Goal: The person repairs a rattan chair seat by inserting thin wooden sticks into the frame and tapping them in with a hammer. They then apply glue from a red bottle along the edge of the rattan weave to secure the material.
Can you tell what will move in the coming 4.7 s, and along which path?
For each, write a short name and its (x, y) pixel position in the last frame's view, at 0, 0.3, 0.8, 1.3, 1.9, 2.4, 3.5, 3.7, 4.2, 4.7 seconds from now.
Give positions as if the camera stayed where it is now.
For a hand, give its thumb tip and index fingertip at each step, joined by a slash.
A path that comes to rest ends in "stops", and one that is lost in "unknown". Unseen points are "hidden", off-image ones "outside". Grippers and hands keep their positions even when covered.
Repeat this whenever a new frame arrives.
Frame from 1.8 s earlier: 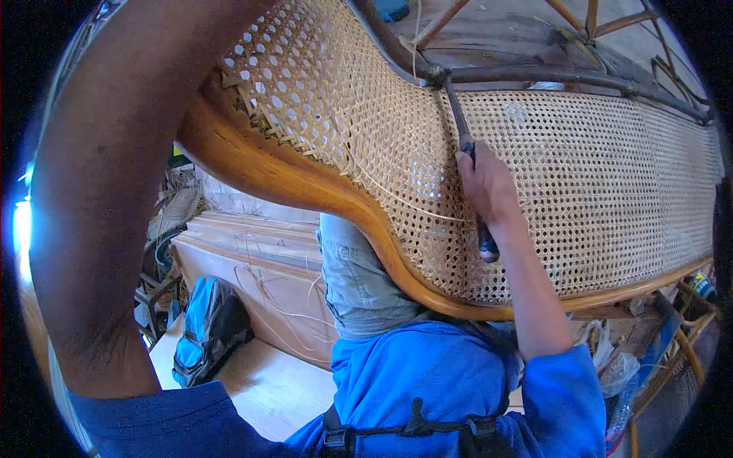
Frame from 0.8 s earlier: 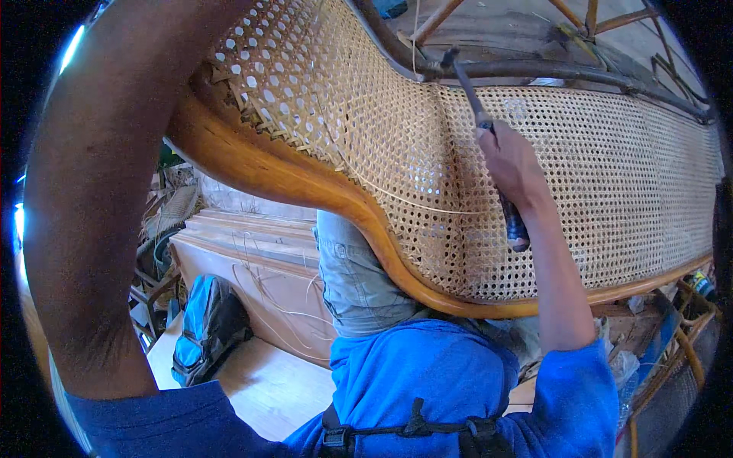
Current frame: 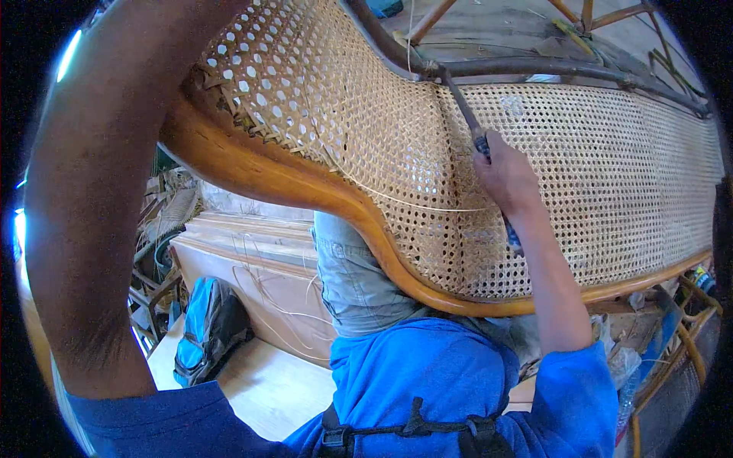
hammer with dark wrapped handle: (483, 147) (497, 133) (476, 148) (478, 139) (466, 137) (457, 142) (513, 146) (522, 146) stops
right hand: (478, 150)/(488, 144) (488, 139)/(498, 135) (468, 143)/(480, 142) (468, 141)/(477, 136) (456, 142)/(468, 135) (452, 144)/(462, 135) (456, 89)/(461, 85) (418, 85)/(430, 83) (513, 116)/(505, 122) (563, 306)/(558, 299)

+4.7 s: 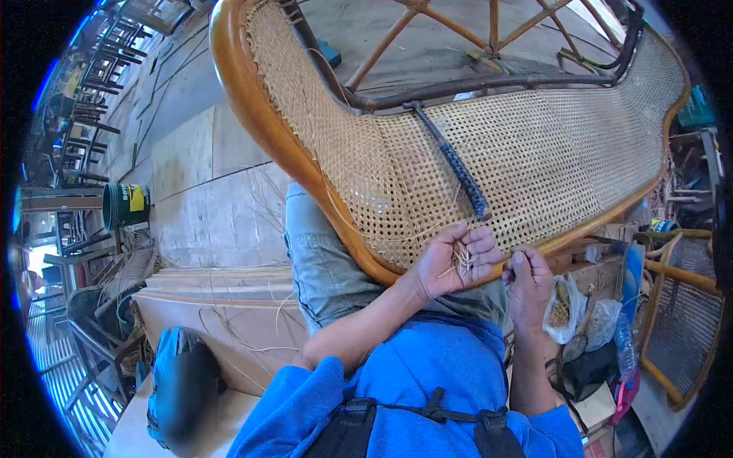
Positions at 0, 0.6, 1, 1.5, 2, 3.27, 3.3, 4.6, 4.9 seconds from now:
thin wooden stick: hidden hidden hidden hidden hidden (471, 271) (471, 271) (488, 244) (479, 245)
left hand: (460, 223)/(487, 229) (438, 208)/(486, 220) (441, 204)/(488, 214) (436, 202)/(494, 216) (436, 205)/(493, 220) (432, 205)/(495, 222) (432, 205)/(495, 222) (478, 230)/(490, 245) (477, 246)/(475, 263)
right hand: (518, 255)/(511, 252) (483, 267)/(484, 257) (483, 262)/(481, 251) (495, 256)/(494, 247) (490, 251)/(493, 248) (469, 264)/(471, 249) (464, 265)/(467, 249) (496, 239)/(493, 235) (484, 241)/(480, 237)

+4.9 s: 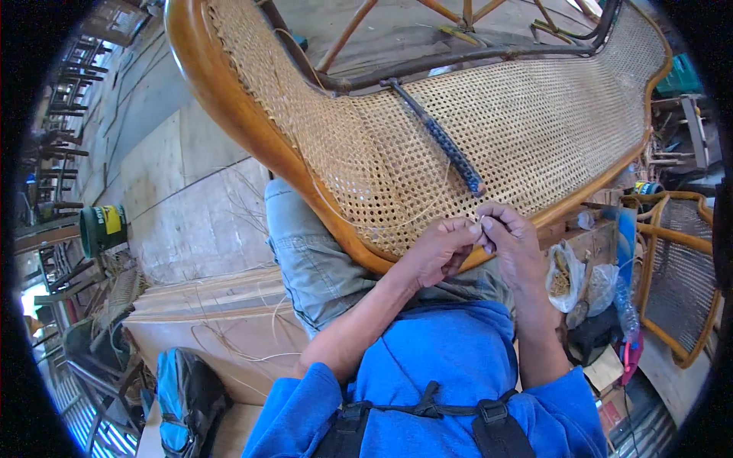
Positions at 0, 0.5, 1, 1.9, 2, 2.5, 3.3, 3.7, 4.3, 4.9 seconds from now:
thin wooden stick: (479, 223) hidden hidden (329, 100) (328, 101) (324, 105) hidden hidden hidden hidden
left hand: (477, 225)/(476, 242) (399, 206)/(433, 229) (426, 51)/(397, 70) (315, 89)/(311, 92) (314, 90)/(310, 94) (314, 88)/(308, 91) stops
right hand: (483, 219)/(478, 215) (470, 222)/(465, 220) (413, 120)/(409, 119) (336, 102)/(333, 98) (336, 102)/(332, 98) (330, 102)/(325, 100) (333, 101)/(327, 97) (335, 101)/(329, 96) (333, 100)/(332, 101) (333, 95)/(330, 99)

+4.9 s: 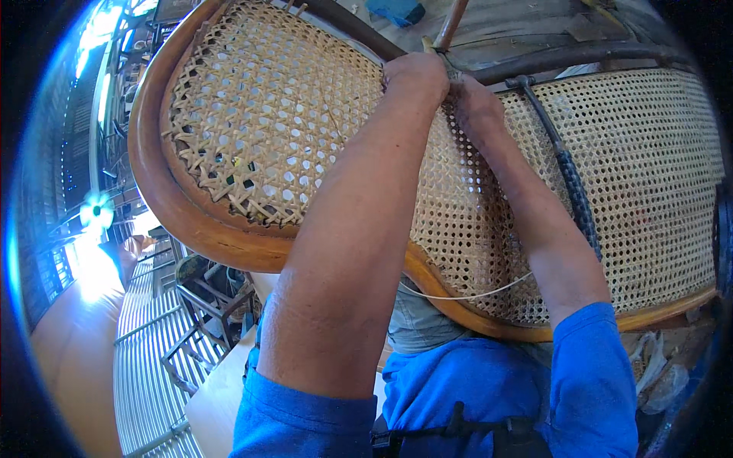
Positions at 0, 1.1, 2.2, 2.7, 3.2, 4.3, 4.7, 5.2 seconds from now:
hammer with dark wrapped handle: (564, 157) (564, 157) (535, 161) (529, 145) (512, 154) (498, 161) (496, 163) (499, 153)
right hand: (451, 86)/(450, 87) (450, 90)/(444, 87) (534, 185)/(537, 192) (521, 172)/(530, 169) (506, 164)/(513, 173) (493, 176)/(503, 176) (490, 182)/(500, 187) (491, 165)/(500, 174)

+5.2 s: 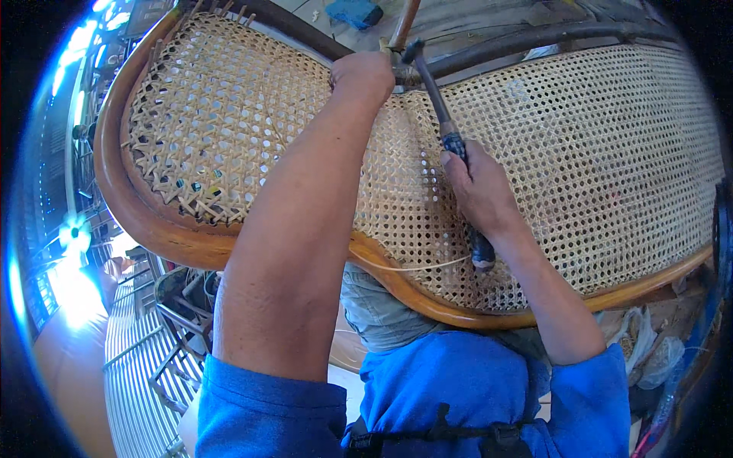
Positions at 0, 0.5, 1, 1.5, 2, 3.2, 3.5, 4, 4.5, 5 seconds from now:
hammer with dark wrapped handle: (452, 142) (448, 150) (449, 155) (527, 140) stops
bunch of thin wooden sticks: hidden hidden hidden (465, 110) (498, 217) (508, 209) hidden hidden hidden hidden
thin wooden stick: hidden hidden hidden hidden hidden (499, 259) (478, 200) (444, 125) (417, 79) (427, 73)
left hand: (376, 79)/(374, 76) (375, 78)/(373, 75) (374, 79)/(370, 75) (432, 49)/(484, 77) (444, 160)/(535, 175) (486, 165)/(524, 189) (454, 60)/(472, 92) (364, 65)/(359, 67) (411, 82)/(397, 82) (423, 76)/(412, 85)
right hand: (445, 154)/(457, 163) (443, 156)/(456, 163) (448, 163)/(459, 168) (560, 153)/(563, 134) (555, 238)/(555, 224) (491, 262)/(490, 254) (529, 126)/(524, 114) (404, 92)/(406, 87) (419, 75)/(418, 76) (438, 68)/(435, 68)

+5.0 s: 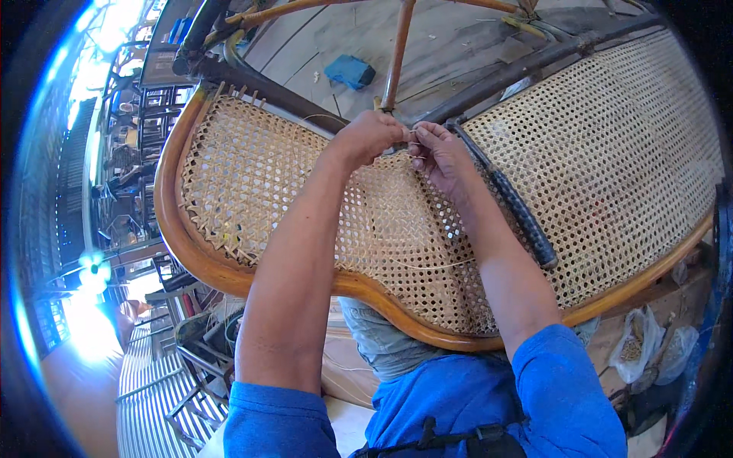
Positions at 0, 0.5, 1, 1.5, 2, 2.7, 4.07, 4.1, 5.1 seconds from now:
hammer with dark wrapped handle: (500, 181) (500, 181) (500, 181) (500, 181) (500, 181) (500, 181) (500, 181) (498, 182) (430, 202)
thin wooden stick: (410, 134) (405, 142) (387, 148) hidden hidden hidden hidden hidden hidden
left hand: (406, 138)/(399, 147) (385, 130)/(377, 131) (359, 126)/(359, 127) (358, 126)/(357, 126) (356, 130)/(354, 128) (365, 140)/(361, 131) (355, 135)/(354, 128) stops
right hand: (419, 128)/(417, 127) (410, 139)/(407, 140) (390, 150)/(390, 143) (388, 150)/(385, 147) (386, 153)/(387, 146) (389, 148)/(391, 149) (423, 139)/(426, 133) (437, 141)/(445, 130) (425, 192)/(436, 212)

